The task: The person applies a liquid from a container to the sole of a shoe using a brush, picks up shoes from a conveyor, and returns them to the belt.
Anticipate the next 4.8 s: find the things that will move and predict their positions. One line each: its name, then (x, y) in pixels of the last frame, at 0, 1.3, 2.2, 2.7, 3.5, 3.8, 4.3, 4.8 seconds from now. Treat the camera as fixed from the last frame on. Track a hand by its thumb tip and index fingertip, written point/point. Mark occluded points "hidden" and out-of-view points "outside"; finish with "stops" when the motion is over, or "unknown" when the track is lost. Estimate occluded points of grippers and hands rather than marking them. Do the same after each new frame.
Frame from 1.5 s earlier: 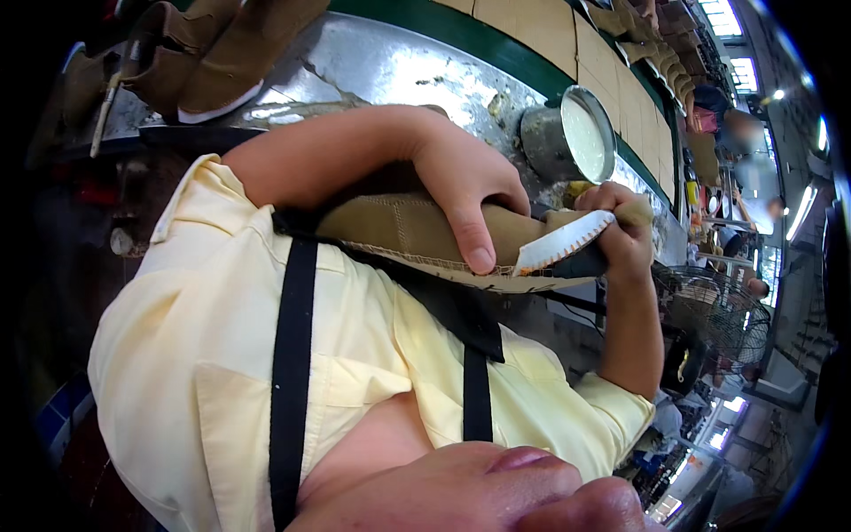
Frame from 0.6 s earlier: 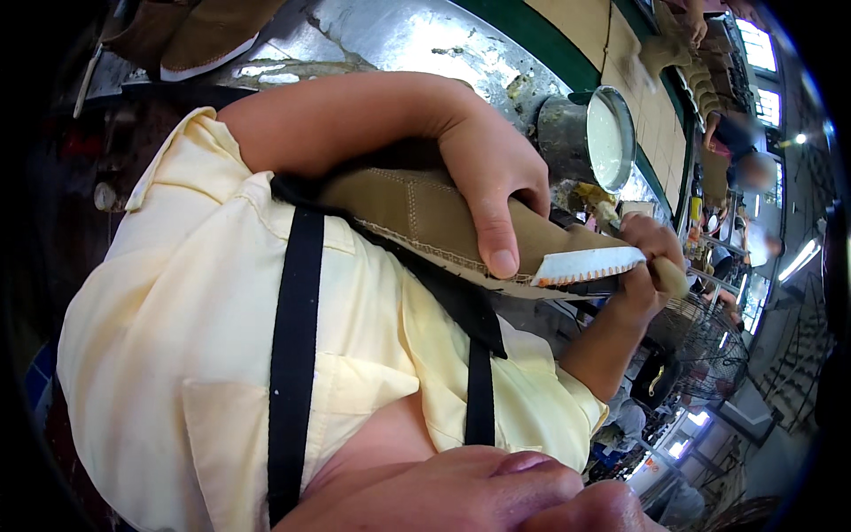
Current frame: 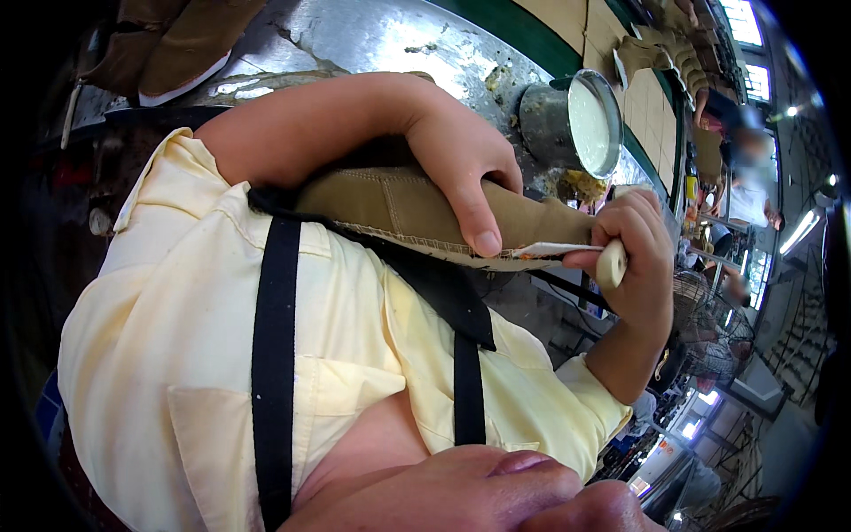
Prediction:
brown boot with handwritten sole marking: (439, 219) (458, 190) (411, 82) (396, 62) (389, 76) (388, 69) (419, 71) (438, 64)
wooden-handled glue brush: (616, 246) (605, 180) (544, 112) (543, 104) (538, 105) (533, 110) (556, 132) (622, 147)
left hand: (474, 255)/(498, 210) (433, 198)/(489, 175) (397, 4)/outside outside outside outside (374, 90)/(452, 43) outside/(471, 5)
right hand: (561, 261)/(604, 236) (593, 214)/(566, 166) (507, 92)/(497, 75) (493, 82)/(490, 79) (498, 80)/(490, 77) (492, 86)/(488, 81) (514, 106)/(519, 113) (650, 141)/(627, 142)

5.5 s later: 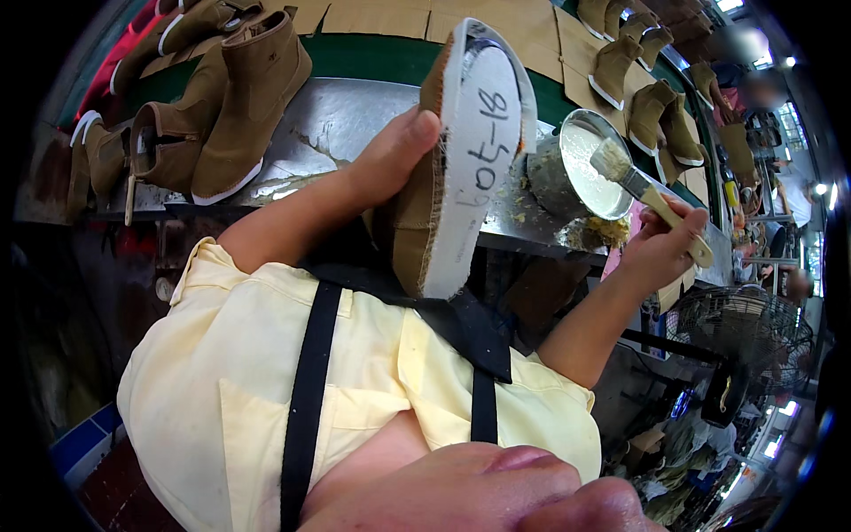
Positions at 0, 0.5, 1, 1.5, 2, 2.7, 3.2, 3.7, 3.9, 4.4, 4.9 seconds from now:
brown boot with handwritten sole marking: (452, 166) (454, 177) (458, 165) (443, 153) (428, 161) (426, 162) (452, 173) (457, 172) (460, 175) (449, 184) (442, 178)
wooden-handled glue brush: (652, 199) (572, 220) (586, 226) (577, 224) (543, 253) (545, 252) (609, 158) (635, 153) (613, 124) (574, 121) (615, 138)
left hand: (426, 121)/(471, 123) (435, 165)/(482, 137) (402, 145)/(463, 127) (383, 123)/(460, 109) (370, 136)/(439, 103) (375, 140)/(426, 103) (393, 175)/(465, 109) (407, 159)/(481, 113) (423, 147)/(496, 112) (425, 133)/(501, 140) (409, 128)/(480, 129)
right hand: (704, 214)/(669, 200) (672, 210)/(611, 212) (658, 226)/(612, 223) (567, 251)/(577, 236) (538, 288)/(535, 276) (538, 281)/(539, 278) (655, 186)/(634, 161) (665, 173)/(657, 152) (610, 137)/(622, 124) (574, 144)/(588, 125) (656, 166)/(647, 148)

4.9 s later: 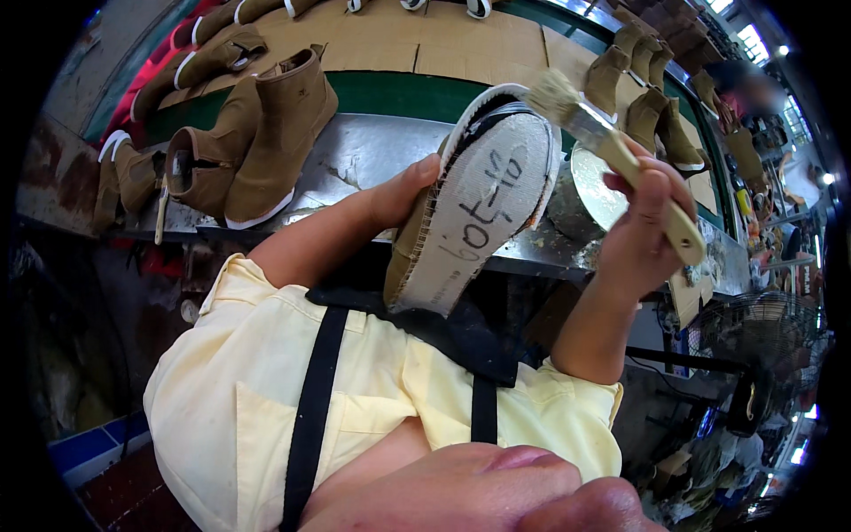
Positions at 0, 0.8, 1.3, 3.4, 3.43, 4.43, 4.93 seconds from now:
brown boot with handwritten sole marking: (465, 202) (456, 210) (452, 211) (442, 197) (444, 198) outside (290, 25)
wooden-handled glue brush: (614, 153) (506, 219) (498, 247) (547, 187) (526, 189) (581, 187) (543, 150)
left hand: (435, 156)/(497, 157) (423, 152)/(490, 150) (421, 157)/(474, 165) (416, 157)/(482, 153) (419, 154)/(480, 153) outside outside
right hand: (653, 173)/(644, 159) (511, 265)/(500, 252) (507, 317)/(514, 308) (549, 215)/(544, 209) (533, 225)/(527, 220) (592, 203)/(594, 199) (552, 161)/(553, 154)

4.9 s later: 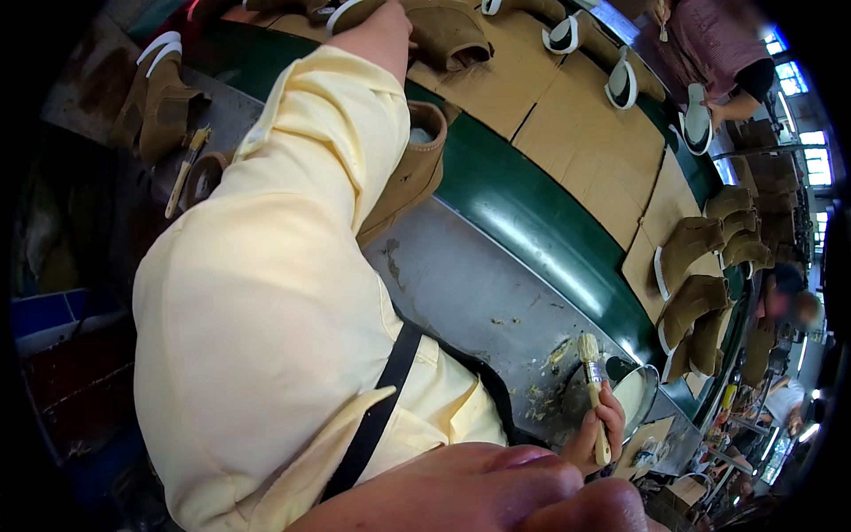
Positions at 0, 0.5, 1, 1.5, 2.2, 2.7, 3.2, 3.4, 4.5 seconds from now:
brown boot with handwritten sole marking: (436, 29) (385, 106) stops
wooden-handled glue brush: (596, 396) (579, 440) (561, 475) (572, 482) (624, 434) (632, 442) (636, 465) (636, 468) (561, 499)
brown ankle boot with white toe trim: (410, 166) (410, 166) (415, 214) (431, 274) (393, 284) (398, 273) (501, 366) (506, 382) (505, 388)
left hand: outside outside (491, 218)/(491, 201) (405, 390)/(419, 390) (361, 235)/(394, 239) (363, 234)/(406, 212) (523, 384)/(536, 365) (522, 415)/(535, 389) (500, 442)/(537, 393)
right hand: (594, 413)/(600, 408) (578, 454)/(583, 449) (560, 484)/(566, 481) (578, 497)/(583, 488) (637, 436)/(636, 428) (650, 452)/(645, 442) (655, 481)/(651, 469) (663, 497)/(658, 474) (609, 514)/(603, 501)

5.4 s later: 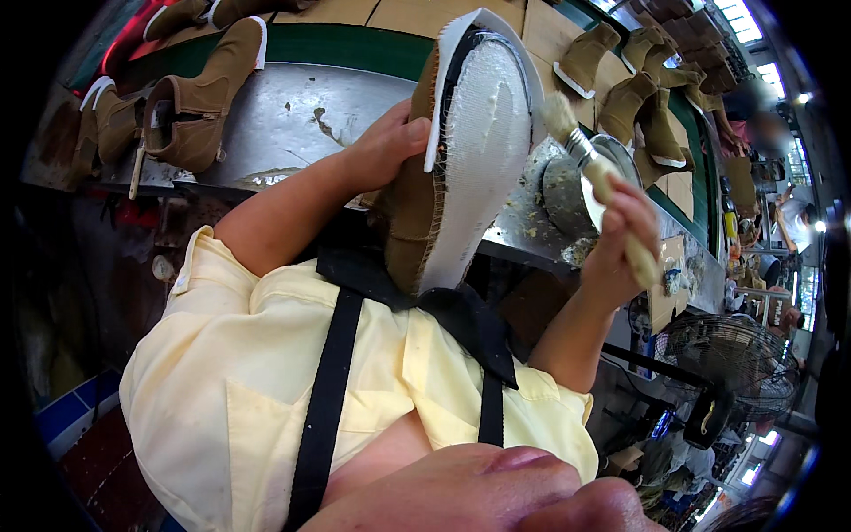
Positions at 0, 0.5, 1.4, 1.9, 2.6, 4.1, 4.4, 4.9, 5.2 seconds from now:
wooden-handled glue brush: (598, 180) (600, 213) (611, 253) (632, 158) (560, 252) (517, 260) (555, 258) (472, 276) (468, 290)
brown ankle boot with white toe trim: (459, 160) (475, 172) (480, 192) (486, 196) (478, 202) (472, 194) (474, 192) stops
left hand: (433, 116)/(467, 113) (465, 138)/(493, 126) (483, 168)/(510, 147) (487, 174)/(517, 124) (484, 175)/(508, 132) (469, 191)/(486, 138) (473, 193)/(497, 138) (466, 188)/(486, 128) (468, 197)/(493, 135)
right hand: (613, 214)/(618, 197) (602, 226)/(614, 221) (615, 258)/(629, 253) (632, 177)/(637, 167) (562, 300)/(573, 294) (517, 325)/(521, 314) (533, 330)/(544, 319) (482, 354)/(485, 349) (481, 365)/(485, 361)

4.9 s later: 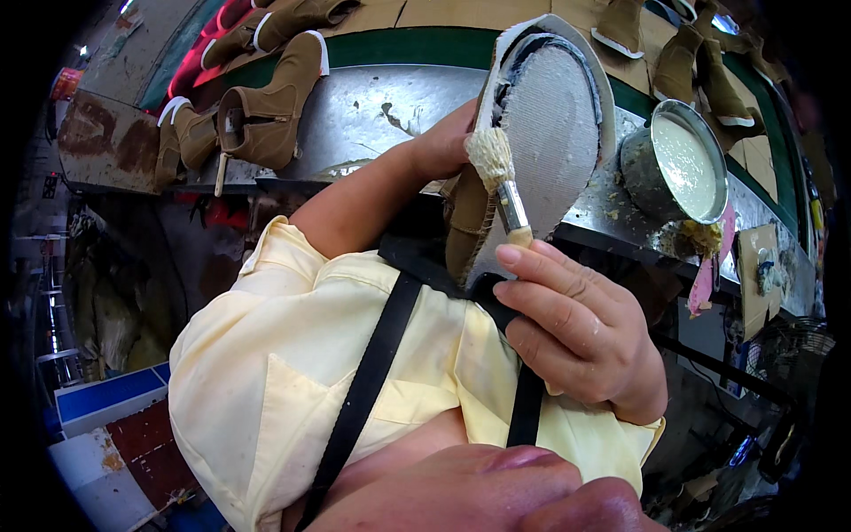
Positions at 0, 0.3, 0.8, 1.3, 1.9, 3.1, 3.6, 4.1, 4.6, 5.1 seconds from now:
wooden-handled glue brush: (519, 237) (517, 255) (682, 236) (622, 235) (687, 246) (653, 203) (714, 199) (699, 184) (710, 184) (738, 167)
brown ankle boot with white toe trim: (529, 153) (528, 154) (522, 153) (518, 154) (462, 38) outside stops
brown ankle boot with white toe trim: (270, 106) (270, 106) (270, 106) (270, 106) (270, 106) (270, 106) (279, 98) (287, 92) (489, 19) (512, 101)
left hand: (517, 153)/(537, 96) (518, 160)/(545, 102) (510, 151)/(541, 104) (476, 144)/(538, 111) outside outside (321, 86)/(288, 49) (296, 45)/(282, 44) outside (494, 66)/(522, 78)
right hand: (532, 330)/(533, 322) (530, 343)/(534, 338) (688, 285)/(704, 271) (632, 265)/(642, 257) (715, 274)/(710, 256) (694, 222)/(682, 207) (730, 197)/(726, 192) (720, 171)/(712, 175) (738, 180)/(727, 183) (780, 178)/(762, 174)

